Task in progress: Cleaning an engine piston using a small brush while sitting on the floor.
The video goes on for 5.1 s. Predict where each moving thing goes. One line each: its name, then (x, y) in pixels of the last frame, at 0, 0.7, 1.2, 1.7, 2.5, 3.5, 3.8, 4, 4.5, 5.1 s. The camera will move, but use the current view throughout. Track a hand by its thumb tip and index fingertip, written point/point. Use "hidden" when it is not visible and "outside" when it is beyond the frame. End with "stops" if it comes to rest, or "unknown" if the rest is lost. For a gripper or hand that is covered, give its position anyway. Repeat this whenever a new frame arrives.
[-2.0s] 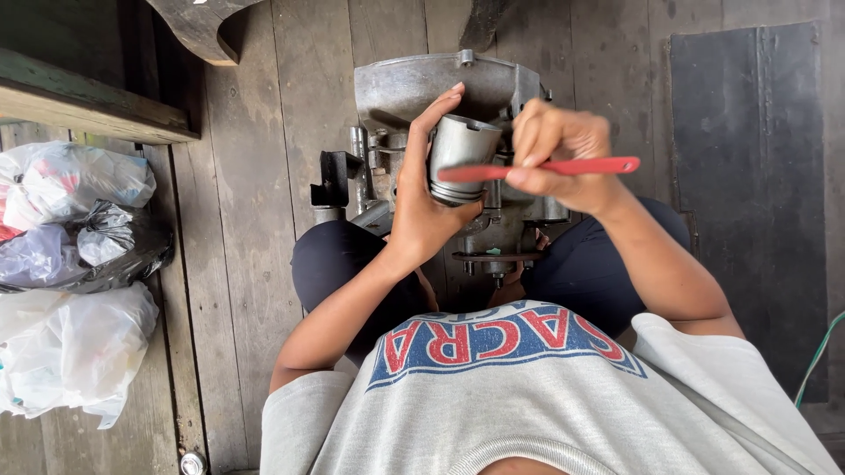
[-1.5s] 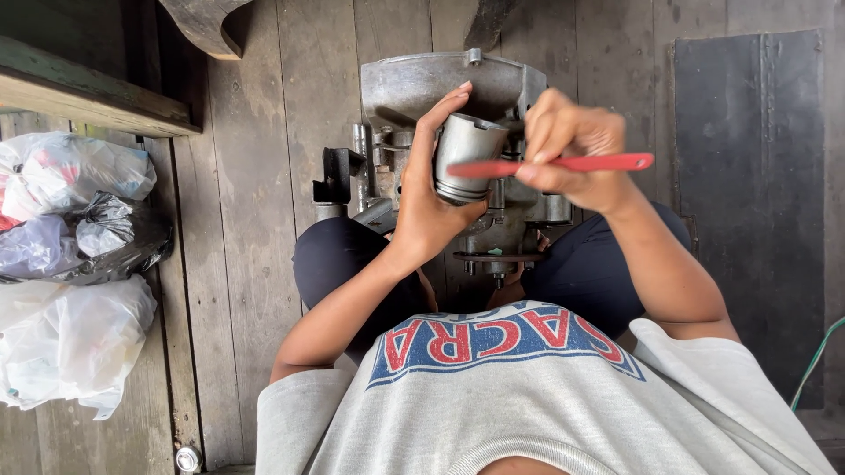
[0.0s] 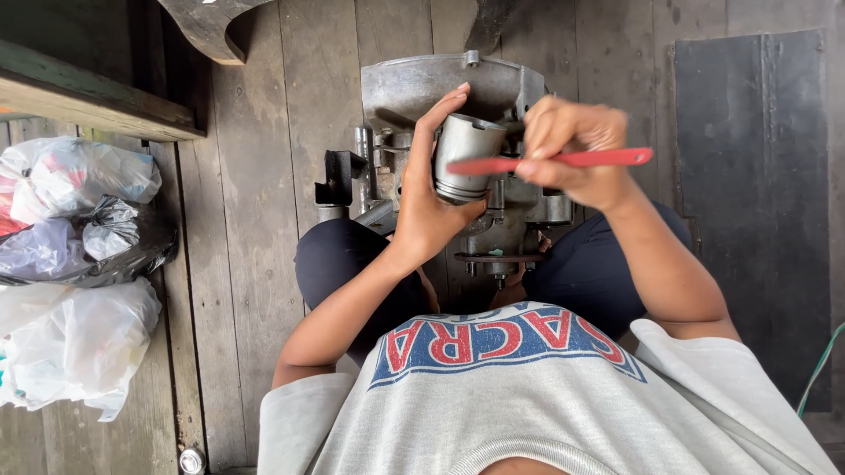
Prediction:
silver metal piston: (467, 157) (469, 154) (467, 162) (477, 163) (502, 284) (483, 299) (478, 276) (473, 261) (470, 244) (471, 239)
small red brush: (549, 161) (539, 170) (563, 146) (567, 158) (549, 334) (596, 332) (548, 328) (583, 272) (531, 290) (577, 244)
left hand: (483, 202)/(463, 99) (485, 189)/(472, 93) (484, 195)/(465, 101) (492, 197)/(477, 102) (527, 340)/(505, 230) (511, 332)/(476, 244) (521, 323)/(470, 224) (498, 299)/(466, 207) (514, 288)/(458, 194) (494, 274)/(462, 192)
right hand: (522, 173)/(547, 164) (506, 179)/(535, 172) (531, 141)/(556, 150) (534, 159)/(554, 156) (586, 352)/(549, 327) (613, 331)/(611, 333) (556, 333)/(553, 327) (599, 273)/(602, 269) (540, 290)/(534, 283) (595, 242)/(588, 240)

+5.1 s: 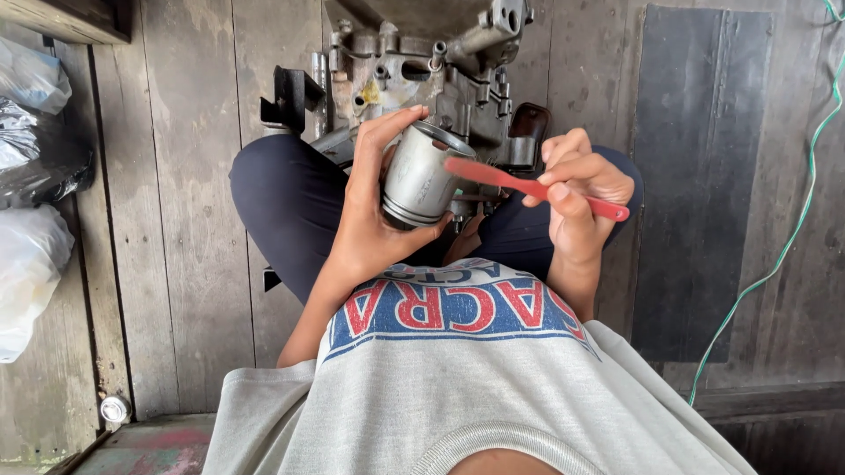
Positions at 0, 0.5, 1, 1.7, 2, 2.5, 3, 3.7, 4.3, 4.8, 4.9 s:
silver metal piston: (425, 174) (419, 168) (418, 163) (429, 165) (430, 168) (428, 165) (421, 163) (418, 164) (415, 158) (424, 164) (425, 163)
small red brush: (536, 189) (504, 208) (497, 209) (495, 217) (517, 198) (502, 210) (506, 206) (515, 191) (489, 197) (520, 170) (527, 167)
left hand: (447, 217)/(419, 116) (438, 216)/(409, 109) (448, 215)/(408, 107) (446, 217)/(422, 108) (449, 214)/(424, 109) (443, 218)/(422, 108) (441, 213)/(411, 104) (446, 206)/(406, 103) (443, 202)/(399, 99) (449, 208)/(414, 104) (450, 207)/(418, 105)
right hand: (555, 188)/(548, 185) (516, 210)/(507, 198) (509, 208)/(502, 200) (504, 216)/(499, 209) (530, 196)/(524, 189) (512, 208)/(505, 200) (520, 202)/(509, 197) (527, 190)/(518, 186) (502, 190)/(493, 187) (540, 164)/(528, 159) (545, 163)/(536, 160)

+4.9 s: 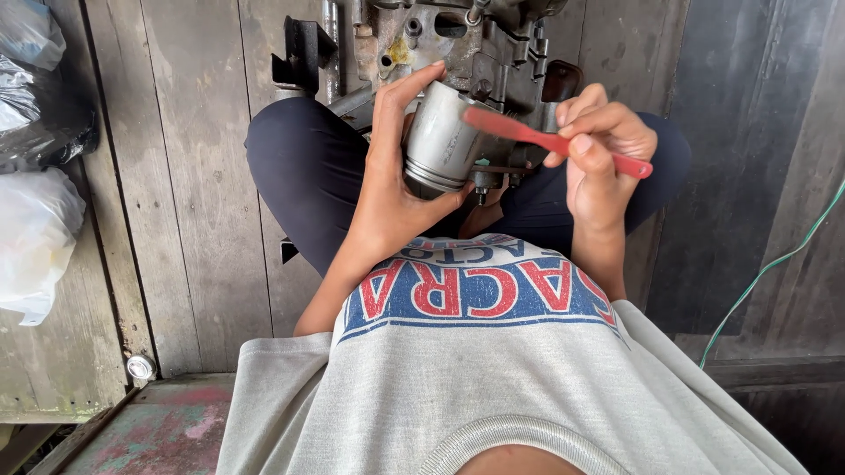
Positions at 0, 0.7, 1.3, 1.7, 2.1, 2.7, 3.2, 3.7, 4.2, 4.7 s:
small red brush: (557, 142) (529, 171) (556, 141) (567, 130) (570, 130) (545, 148) (524, 173) (524, 174) (551, 144) (567, 128)
right hand: (579, 139)/(569, 135) (548, 166)/(538, 160) (577, 136)/(568, 136) (583, 130)/(574, 130) (592, 125)/(584, 125) (562, 142)/(556, 146) (538, 167)/(529, 165) (535, 167)/(525, 168) (571, 139)/(557, 137) (587, 125)/(576, 123)

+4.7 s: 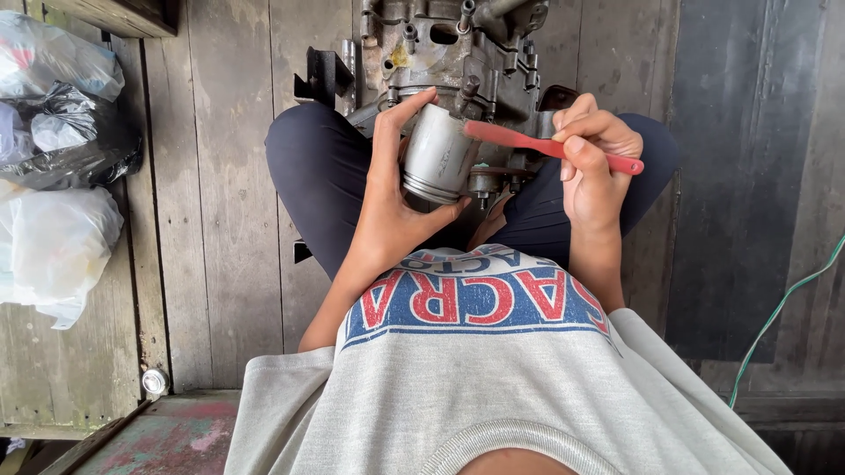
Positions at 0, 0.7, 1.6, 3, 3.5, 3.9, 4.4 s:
small red brush: (553, 148) (514, 185) (516, 185) (555, 152) (564, 148) (560, 143) (539, 156)
right hand: (571, 144)/(561, 142) (526, 180)/(516, 177) (528, 180)/(517, 177) (572, 150)/(563, 146) (580, 143)/(570, 141) (578, 139)/(566, 136) (556, 150)/(544, 149)

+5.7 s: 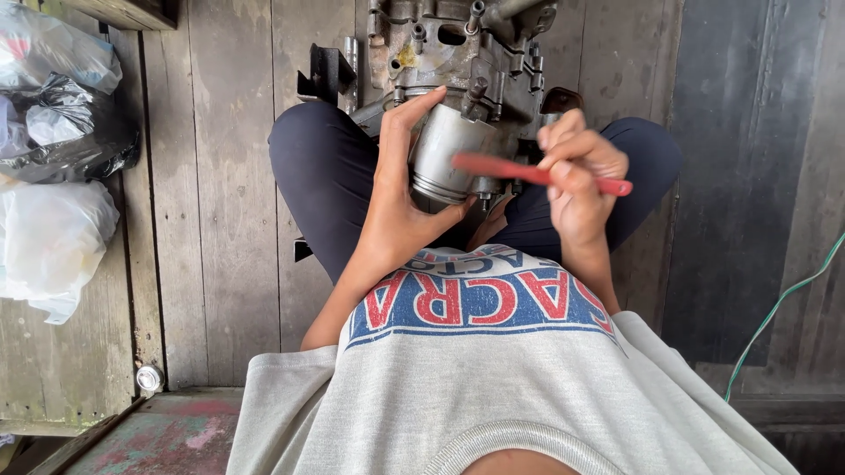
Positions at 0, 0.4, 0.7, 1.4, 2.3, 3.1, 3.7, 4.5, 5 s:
small red brush: (541, 174) (543, 173) (554, 159) (530, 183) (547, 172) (519, 196) (562, 156) (553, 157) (565, 144)
left hand: (471, 198)/(441, 93) (470, 201)/(441, 94) (469, 199)/(440, 96) (471, 199)/(437, 92) (472, 200)/(442, 93) (464, 200)/(431, 94) (471, 202)/(436, 97) (478, 208)/(446, 94) (481, 212)/(452, 97)
right hand: (558, 172)/(546, 168) (561, 169)/(551, 164) (573, 156)/(566, 149) (542, 179)/(532, 174) (563, 164)/(559, 168) (535, 188)/(524, 188) (581, 153)/(570, 150) (575, 153)/(563, 150) (584, 139)/(570, 137)

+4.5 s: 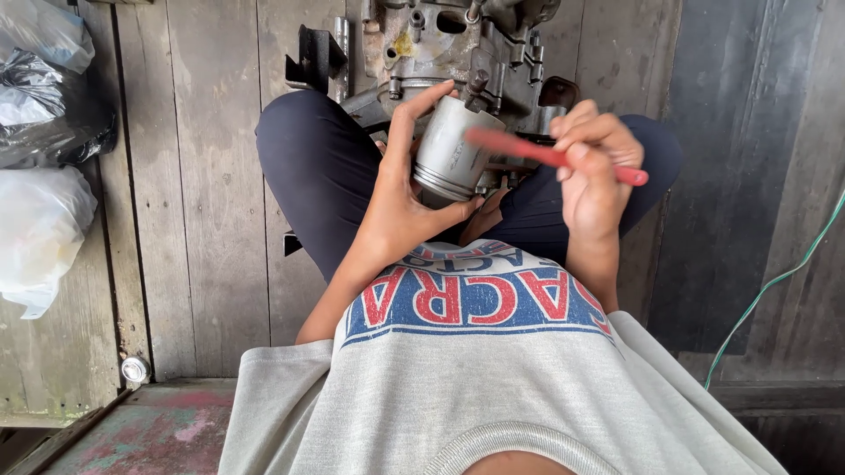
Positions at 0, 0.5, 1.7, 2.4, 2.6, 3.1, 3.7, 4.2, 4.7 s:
silver metal piston: (457, 149) (460, 152) (454, 154) (418, 145) (421, 141) (359, 131) (274, 136) (295, 138) (318, 128)
small red brush: (556, 157) (567, 144) (568, 151) (509, 190) (510, 186) (536, 177) (512, 108) (516, 107) (522, 112)
left hand: (478, 207)/(448, 89) (480, 212)/(454, 92) (483, 204)/(449, 91) (445, 194)/(406, 86) (450, 190)/(408, 85) (406, 181)/(335, 73) (339, 181)/(225, 84) (362, 177)/(249, 88) (379, 159)/(275, 87)
right hand: (578, 153)/(566, 150) (588, 139)/(573, 136) (582, 144)/(568, 151) (516, 179)/(507, 186) (517, 177)/(510, 185) (559, 171)/(543, 163) (466, 135)/(479, 115) (466, 129)/(480, 112) (460, 128)/(488, 108)

